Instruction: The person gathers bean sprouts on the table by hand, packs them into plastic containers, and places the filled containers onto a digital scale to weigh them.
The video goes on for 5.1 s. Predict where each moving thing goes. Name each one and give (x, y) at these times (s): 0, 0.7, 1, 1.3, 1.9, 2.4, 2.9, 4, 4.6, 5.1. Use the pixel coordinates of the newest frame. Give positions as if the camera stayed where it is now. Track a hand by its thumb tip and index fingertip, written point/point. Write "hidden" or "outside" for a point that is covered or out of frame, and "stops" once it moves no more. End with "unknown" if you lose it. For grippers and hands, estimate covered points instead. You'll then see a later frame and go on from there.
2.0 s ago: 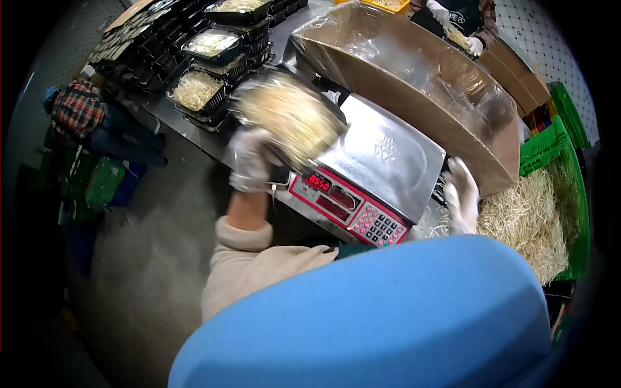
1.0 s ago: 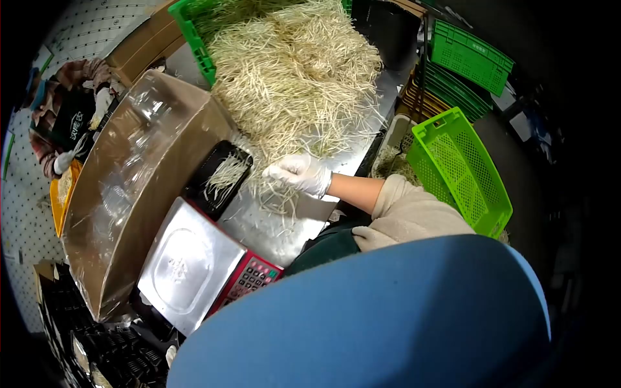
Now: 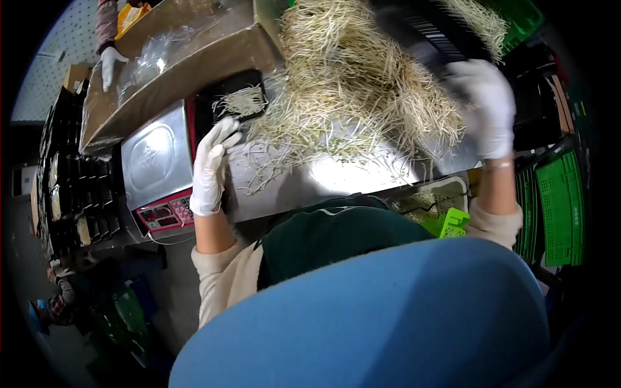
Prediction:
black plastic tray: (432, 34) (158, 156) stops
handful of bean sprouts: hidden hidden hidden (346, 125) (357, 122) (328, 130) (316, 141) (327, 144) (316, 160) (318, 151)
left hand: (218, 147)/(226, 121) (125, 208)/(114, 202) (266, 144)/(236, 125) (310, 120)/(281, 89) (296, 138)/(293, 112) (290, 142)/(291, 120) (294, 139)/(302, 128) (289, 181)/(299, 159) (304, 180)/(304, 134) (294, 161)/(296, 129)
right hand: (454, 91)/(449, 77) (285, 154)/(283, 140) (370, 142)/(385, 112) (385, 106)/(412, 80) (409, 127)/(408, 109) (365, 136)/(358, 111) (304, 130)/(304, 112) (348, 149)/(339, 126) (325, 179)/(327, 134) (352, 153)/(328, 121)

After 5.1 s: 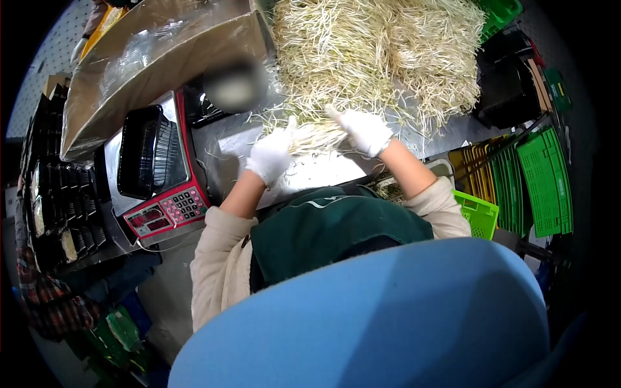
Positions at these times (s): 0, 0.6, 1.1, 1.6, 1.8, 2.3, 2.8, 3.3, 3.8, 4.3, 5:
black plastic tray: (147, 152) (147, 152) (147, 152) (308, 145) (307, 138) (154, 167) (145, 174) stops
lime green plastic crate: (474, 215) (474, 215) (474, 215) (474, 215) (474, 215) (474, 215) (474, 215) (474, 215) (474, 215) (454, 257) (465, 248)
handful of bean sprouts: (314, 137) (306, 148) (353, 119) (328, 117) (303, 140) (159, 165) (146, 170) stops
bunch of sprout scraps: hidden hidden hidden hidden hidden (284, 141) (280, 135) (329, 147) (387, 178) hidden hidden
left hand: (292, 147)/(293, 114) (301, 167)/(289, 152) (130, 190)/(106, 204) (270, 140)/(273, 106) (266, 151)/(276, 114) (139, 205)/(126, 193) (268, 157)/(241, 140) (326, 172)/(320, 125) (385, 192)/(389, 155) (417, 151)/(430, 114) (400, 191)/(417, 179)
right hand: (349, 137)/(325, 106) (310, 174)/(314, 122) (368, 109)/(338, 96) (357, 126)/(320, 94) (338, 150)/(318, 103) (399, 136)/(412, 115) (299, 130)/(293, 100) (337, 148)/(342, 115) (389, 165)/(391, 150) (414, 253)/(425, 257) (443, 224)/(458, 227)

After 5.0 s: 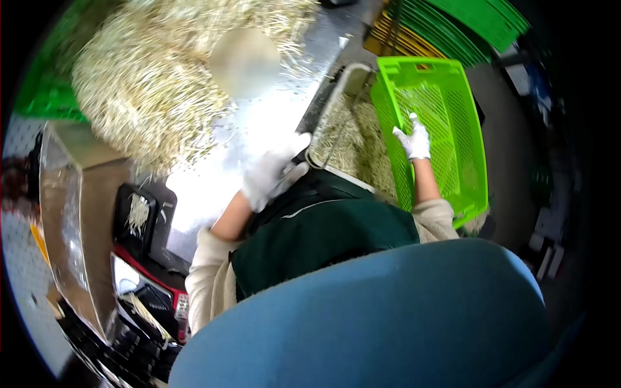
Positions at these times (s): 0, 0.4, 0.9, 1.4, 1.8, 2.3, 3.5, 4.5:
lime green plastic crate: (431, 141) (381, 104) stops
handful of bean sprouts: hidden hidden hidden (134, 129) (117, 106) (193, 202) (192, 217) (209, 186)
left hand: (302, 165)/(307, 140) (233, 222)/(232, 208) (195, 268)/(173, 270) (188, 237)/(159, 242) (187, 222)/(163, 222) (181, 243)/(182, 230) (191, 248)/(174, 228) (201, 215)/(172, 213)
right hand: (394, 130)/(412, 118) (237, 116)/(230, 70) (155, 153)/(113, 146) (152, 130)/(125, 139) (121, 120)/(105, 96) (188, 169)/(184, 156) (201, 184)/(178, 190) (255, 134)/(251, 125)

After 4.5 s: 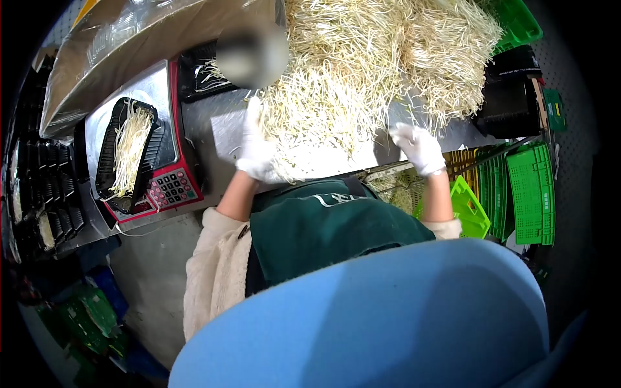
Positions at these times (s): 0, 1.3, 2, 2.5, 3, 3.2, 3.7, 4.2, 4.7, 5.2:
handful of bean sprouts: (315, 124) (300, 118) (301, 122) (274, 116) (266, 107) (308, 94) (364, 100) (341, 89) (311, 133) (319, 102)
left hand: (279, 133)/(259, 103) (281, 117)/(254, 85) (269, 118)/(240, 88) (238, 121)/(227, 108) (271, 133)/(263, 112) (262, 161)/(268, 154) (274, 152)/(281, 142) (263, 155)/(270, 148) (304, 147)/(300, 90) (266, 107)/(261, 90)
right hand: (394, 139)/(394, 130) (315, 124)/(331, 82) (333, 115)/(343, 79) (301, 93)/(316, 57) (267, 128)/(281, 75) (309, 94)/(305, 67) (391, 87)/(362, 64) (352, 98)/(338, 65) (315, 165)/(315, 102) (363, 120)/(355, 85)

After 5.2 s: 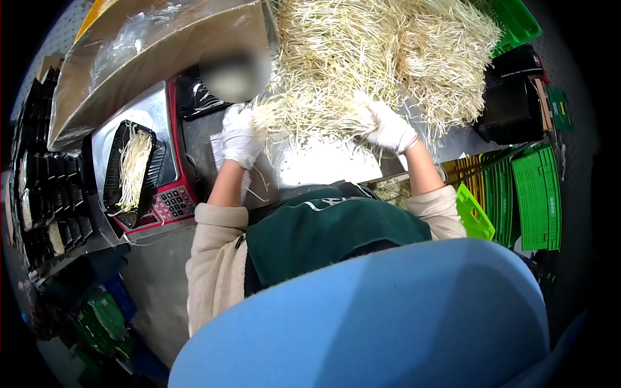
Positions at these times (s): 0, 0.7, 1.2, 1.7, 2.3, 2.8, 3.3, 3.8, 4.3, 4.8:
black plastic tray: (131, 174) (131, 174) (131, 174) (169, 146) (310, 145) (224, 137) (134, 164) stops
handful of bean sprouts: (134, 170) (134, 170) (134, 170) (175, 146) hidden hidden hidden hidden hidden hidden
handful of bean sprouts: (312, 118) (303, 138) (311, 118) (371, 116) (296, 149) (224, 133) (132, 160) stops
handful of bean sprouts: hidden hidden hidden hidden hidden hidden (333, 69) (354, 88) (366, 84) (287, 127)
left hand: (261, 125)/(256, 108) (268, 184)/(266, 133) (194, 181)/(178, 158) (150, 190)/(132, 159) (273, 162)/(272, 111) (190, 175)/(169, 126) (111, 213)/(92, 210) (332, 178)/(340, 139) (277, 140)/(266, 107) (253, 170)/(241, 147)
right hand: (356, 135)/(349, 99) (334, 140)/(334, 96) (321, 133)/(309, 100) (400, 112)/(367, 78) (307, 165)/(284, 127) (326, 137)/(323, 76) (342, 87)/(321, 50) (361, 101)/(354, 75) (359, 91)/(357, 67) (328, 182)/(332, 137)

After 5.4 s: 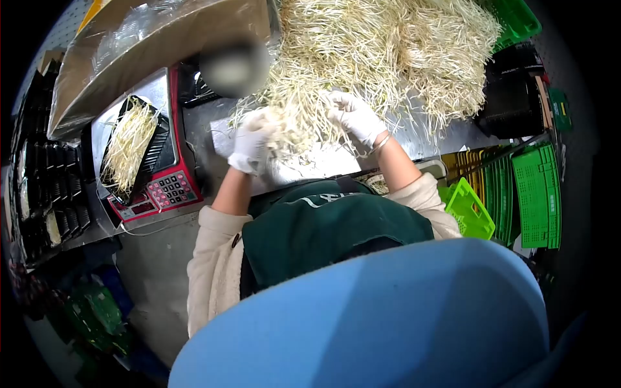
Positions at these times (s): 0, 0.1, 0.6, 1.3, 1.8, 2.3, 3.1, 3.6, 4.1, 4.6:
handful of bean sprouts: (296, 121) (296, 125) (296, 122) (293, 127) (304, 139) (316, 112) (311, 124) (314, 117) (305, 145) (313, 129)
left hand: (274, 123)/(271, 112) (255, 131)/(254, 123) (285, 132)/(264, 109) (285, 134)/(290, 123) (288, 132)/(302, 106) (284, 154)/(297, 133) (291, 134)/(296, 102) (287, 155)/(303, 128) (302, 151)/(302, 109) (292, 136)/(297, 105)
right hand: (326, 115)/(319, 96) (342, 118)/(334, 101) (311, 129)/(323, 96) (296, 127)/(299, 108) (306, 157)/(305, 118) (340, 94)/(330, 74) (323, 134)/(314, 103) (334, 115)/(322, 94) (307, 166)/(304, 115) (332, 133)/(312, 108)

